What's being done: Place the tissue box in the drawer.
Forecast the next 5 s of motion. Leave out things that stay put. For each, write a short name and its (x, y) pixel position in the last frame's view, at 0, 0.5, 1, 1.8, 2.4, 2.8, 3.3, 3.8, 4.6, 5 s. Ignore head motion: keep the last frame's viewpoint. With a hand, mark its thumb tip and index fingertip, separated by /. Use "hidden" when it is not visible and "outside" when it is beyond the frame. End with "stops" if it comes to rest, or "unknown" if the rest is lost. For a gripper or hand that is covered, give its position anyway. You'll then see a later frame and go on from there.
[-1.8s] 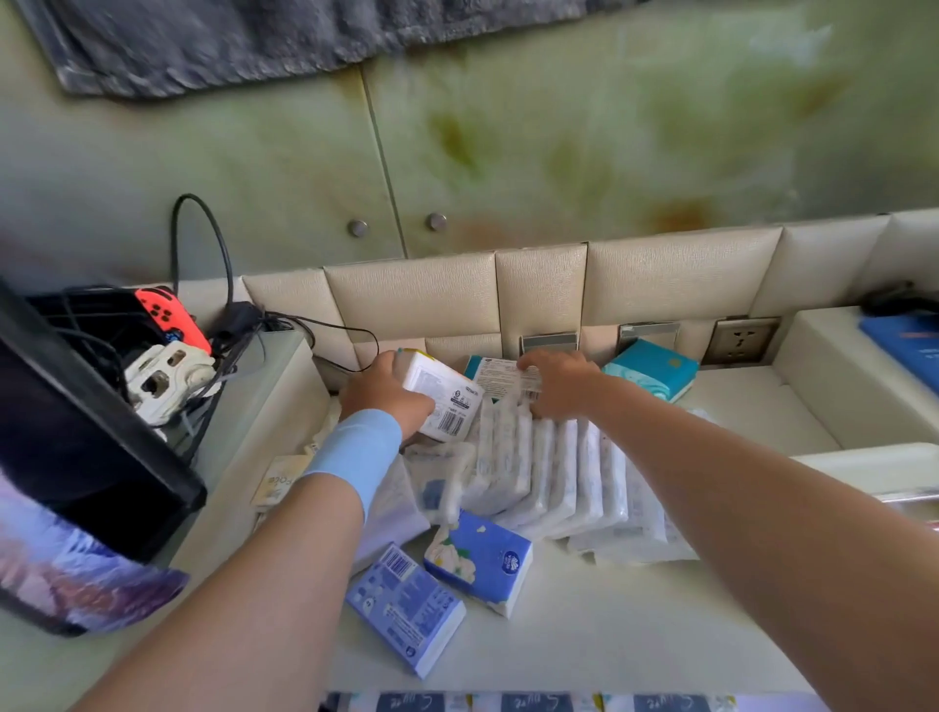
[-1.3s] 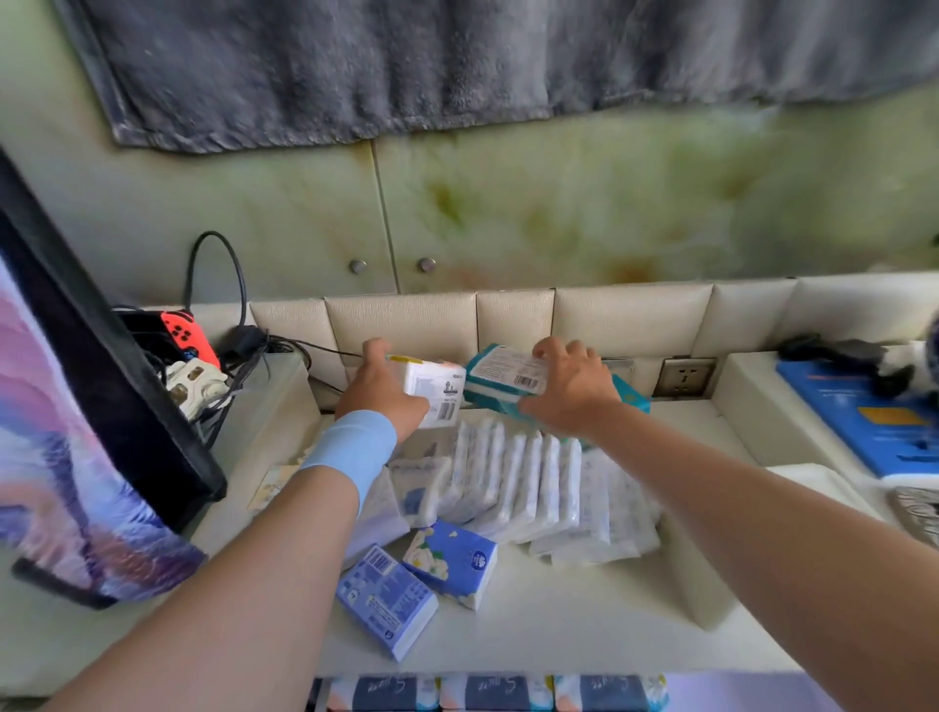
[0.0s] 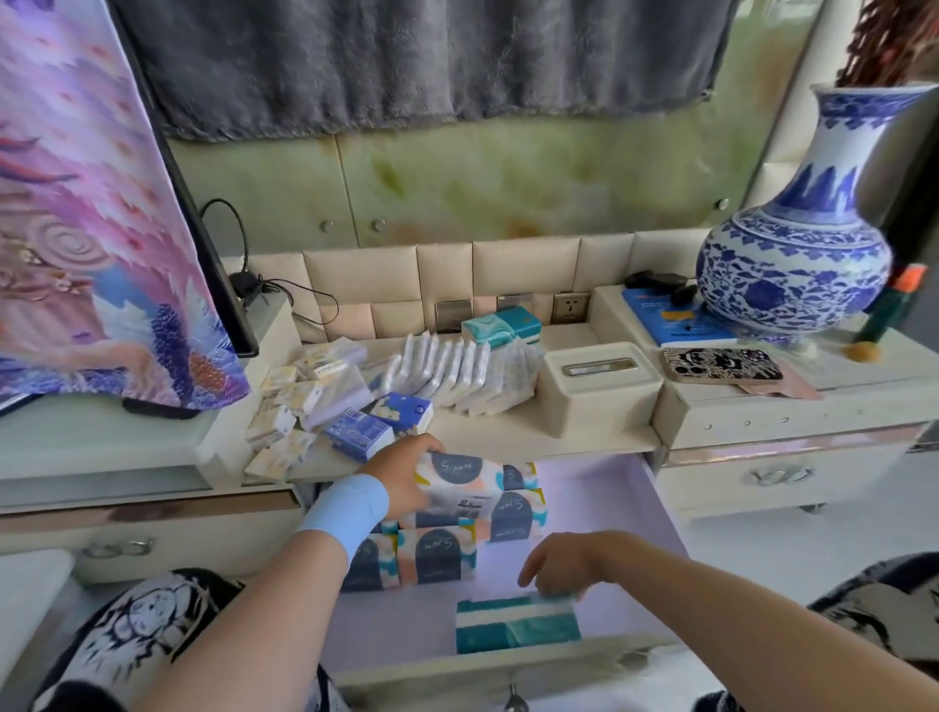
white patterned S.pure tissue pack: (459, 483) (503, 490) (524, 481) (528, 553) (510, 556) (514, 544) stops
teal tissue pack: (516, 624) (516, 624) (516, 624) (516, 624) (516, 624) (516, 624) (529, 618) (617, 510) (618, 501) (634, 527)
left hand: (429, 496)/(445, 455) (471, 509)/(487, 473) (512, 494)/(505, 464) (442, 553)/(466, 520) (477, 573)/(489, 532) (490, 560)/(497, 546) (508, 611)/(515, 578) (527, 514)/(537, 492) (528, 500)/(538, 473) (507, 390)/(513, 378)
right hand: (544, 584)/(522, 580) (541, 506)/(515, 476) (546, 506)/(542, 468) (550, 560)/(533, 531) (530, 552)/(533, 503) (536, 532)/(548, 533) (553, 630)/(550, 587) (615, 508)/(637, 506) (621, 505)/(616, 490) (544, 379)/(544, 375)

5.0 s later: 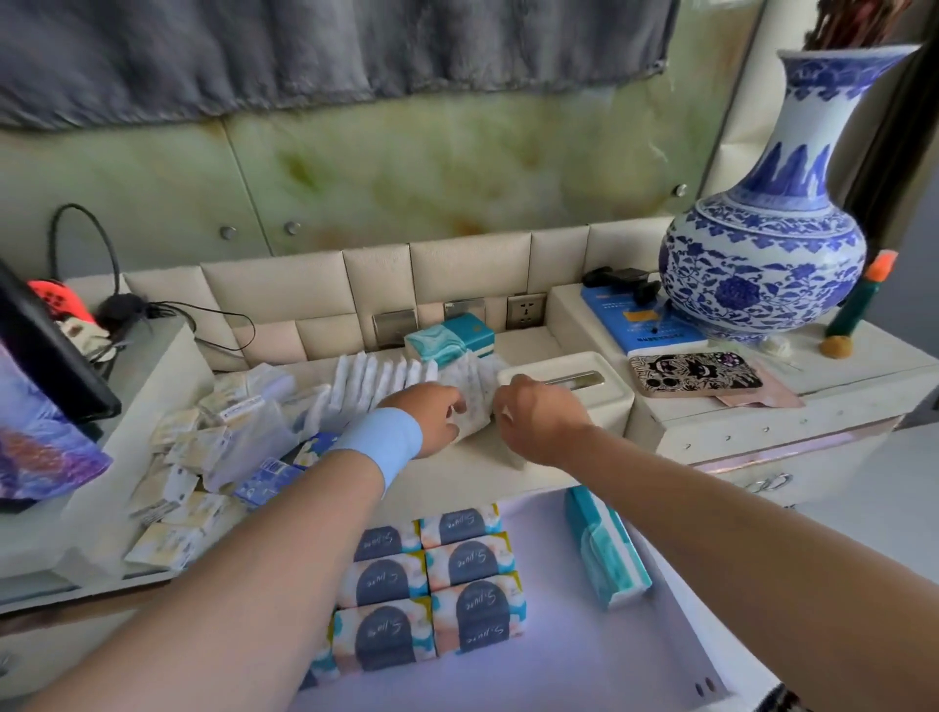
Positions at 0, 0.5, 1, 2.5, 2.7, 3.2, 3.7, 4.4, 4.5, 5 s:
teal tissue pack: (606, 543) (606, 543) (606, 543) (606, 543) (606, 543) (591, 533) (598, 532) (601, 499) (595, 496) (605, 505)
teal tissue pack: (450, 339) (442, 337) (433, 326) (557, 530) (572, 595) (557, 581) (563, 537) (572, 546) (570, 549) (560, 507)
left hand: (454, 424)/(462, 406) (430, 355)/(413, 337) (427, 341)/(393, 310) (561, 622)/(548, 506) (567, 640)/(554, 549) (545, 670)/(576, 575) (563, 575)/(565, 530) (578, 569)/(574, 535) (567, 555)/(566, 526) (303, 496)/(309, 466)
right hand: (498, 408)/(498, 402) (465, 345)/(471, 322) (460, 332)/(455, 300) (604, 537)/(553, 502) (612, 551)/(557, 539) (629, 557)/(595, 514) (640, 560)/(605, 510) (607, 572)/(579, 521) (599, 551)/(573, 519) (383, 478)/(367, 463)

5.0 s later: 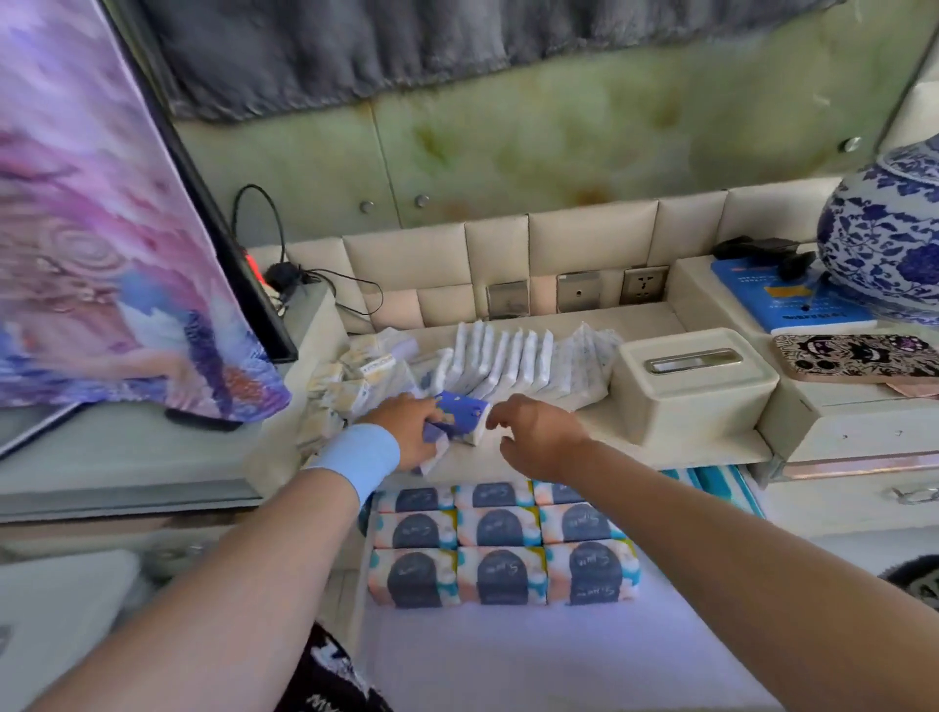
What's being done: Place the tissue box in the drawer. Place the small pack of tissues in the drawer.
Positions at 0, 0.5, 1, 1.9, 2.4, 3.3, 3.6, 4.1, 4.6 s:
small cream pocket tissue pack: hidden hidden hidden hidden hidden (697, 658) (686, 679) stops
small cream pocket tissue pack: hidden hidden hidden hidden hidden (663, 604) (678, 642) stops
small cream pocket tissue pack: hidden hidden hidden hidden (300, 520) (623, 615) (616, 586) (606, 543) (595, 548)
left hand: (433, 446)/(436, 420) (340, 499)/(337, 441) (342, 457)/(327, 435) (325, 515)/(320, 488) (314, 517)/(319, 491) (626, 649)/(633, 597) (644, 637)/(621, 609) (589, 545)/(604, 521) (598, 566)/(598, 517)
right hand: (504, 437)/(488, 422) (368, 437)/(350, 397) (348, 407)/(333, 384) (348, 464)/(334, 433) (349, 465)/(327, 442) (663, 641)/(657, 591) (666, 622)/(667, 590) (700, 564)/(661, 542) (670, 599)/(641, 573)

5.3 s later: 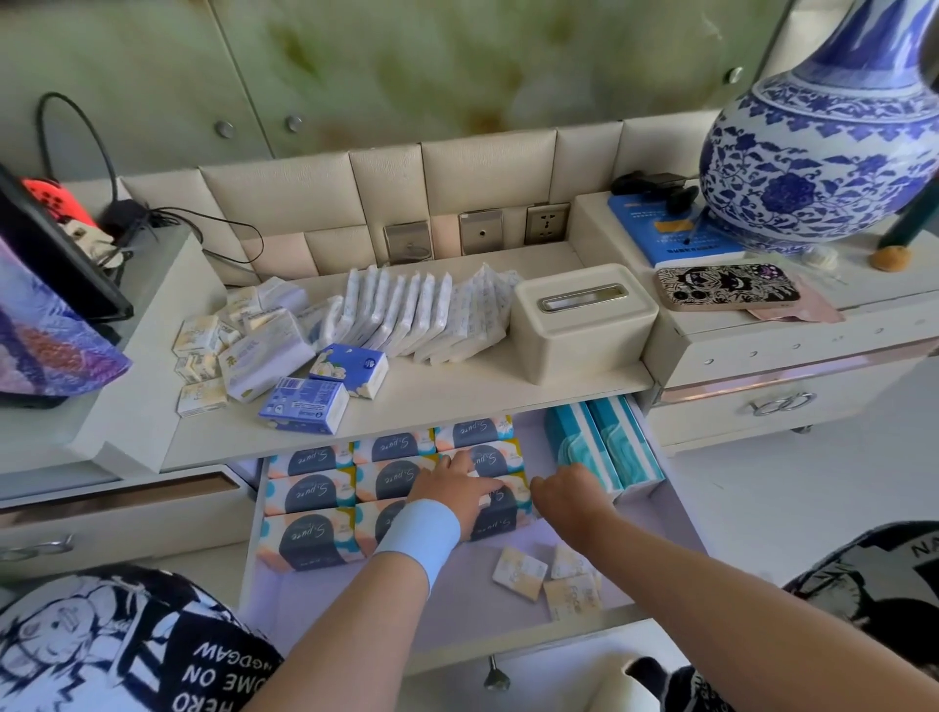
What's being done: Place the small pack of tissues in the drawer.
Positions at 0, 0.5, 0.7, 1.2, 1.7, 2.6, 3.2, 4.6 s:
small cream pocket tissue pack: (519, 573) (519, 573) (519, 573) (519, 573) (519, 573) (518, 597) (519, 605) (525, 476)
small cream pocket tissue pack: (572, 596) (572, 596) (572, 596) (572, 596) (572, 596) (572, 596) (573, 599) (558, 498)
small cream pocket tissue pack: (569, 562) (569, 562) (569, 562) (569, 562) (569, 562) (549, 512) (551, 505) hidden
small cream pocket tissue pack: (537, 506) (561, 525) (561, 525) (547, 520) (537, 484) (547, 484) (547, 484) hidden
small cream pocket tissue pack: (477, 482) (537, 466) (569, 475) hidden hidden (546, 451) stops
left hand: (467, 519)/(500, 479) (536, 472)/(521, 415) (572, 493)/(544, 424) (480, 500)/(522, 479) (485, 503)/(519, 480) (493, 602)/(502, 569) (520, 593)/(524, 574) (543, 473)/(533, 457)
right hand: (564, 500)/(554, 488) (551, 490)/(526, 445) (550, 498)/(551, 471) (567, 528)/(560, 500) (558, 503)/(556, 478) (570, 513)/(561, 503) (570, 600)/(577, 576) (559, 525)/(539, 465)

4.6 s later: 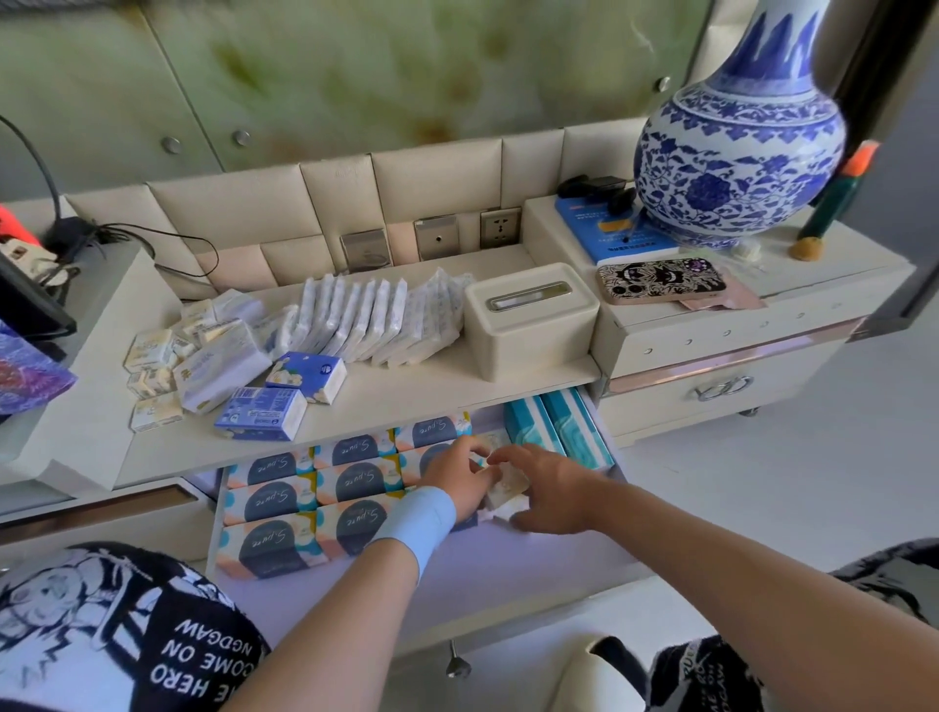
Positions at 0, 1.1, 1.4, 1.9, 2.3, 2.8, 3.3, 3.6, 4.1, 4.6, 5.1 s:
left hand: (497, 465)/(488, 451) (439, 499)/(469, 463) (445, 505)/(472, 463) (453, 505)/(471, 465) (393, 429)/(403, 405) (183, 410)/(183, 377) (182, 430)/(182, 383) (164, 382)/(157, 340) (187, 361)/(166, 334) (187, 401)/(167, 355) (192, 407)/(167, 369)
right hand: (512, 513)/(493, 458) (518, 512)/(516, 465) (521, 510)/(518, 472) (504, 491)/(502, 446) (425, 420)/(423, 407) (251, 391)/(244, 374) (199, 369)/(200, 368) (181, 337)/(164, 309) (210, 343)/(197, 329) (198, 370)/(143, 357) (188, 375)/(167, 376)

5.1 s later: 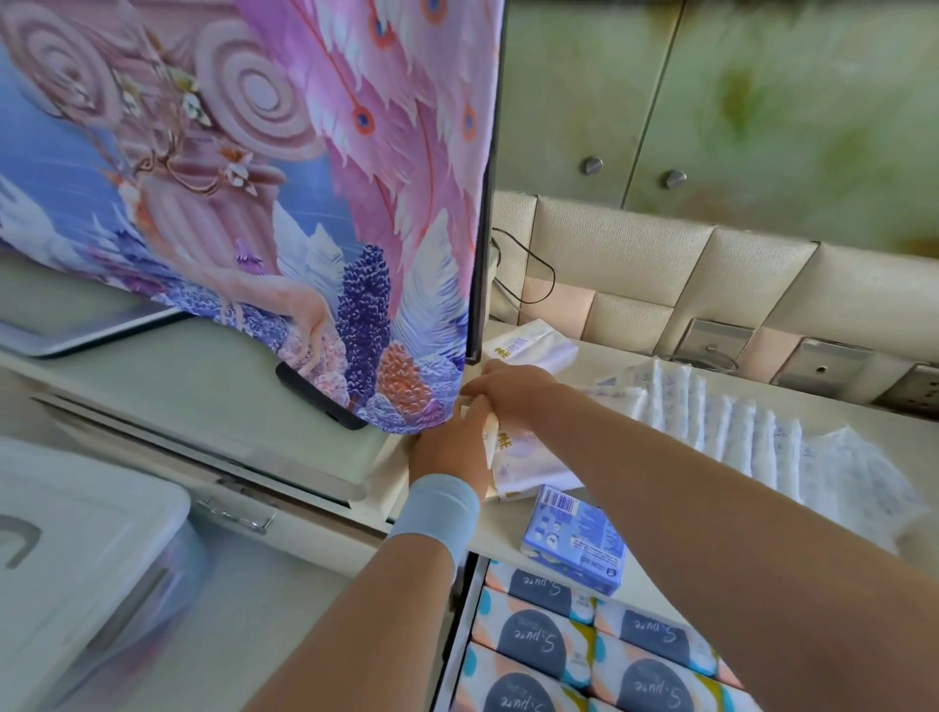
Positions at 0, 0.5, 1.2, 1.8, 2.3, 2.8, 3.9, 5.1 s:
small cream pocket tissue pack: hidden (492, 456) (671, 693) outside stops
small cream pocket tissue pack: hidden (539, 388) outside outside outside outside hidden hidden
small cream pocket tissue pack: (526, 526) (526, 526) (526, 526) (526, 526) (502, 519) (579, 601) hidden hidden
blue tissue pack with barcode: (574, 539) (574, 539) (574, 539) (574, 539) (563, 537) (601, 572) stops
left hand: (487, 462)/(481, 405) (467, 463)/(491, 410) outside/(735, 696) outside/(709, 638) (467, 552)/(485, 495) (554, 578)/(528, 543) outside outside
right hand: (484, 413)/(459, 400) (550, 407)/(512, 395) outside outside/(727, 627) (605, 587)/(571, 524) (651, 645)/(606, 542) outside outside

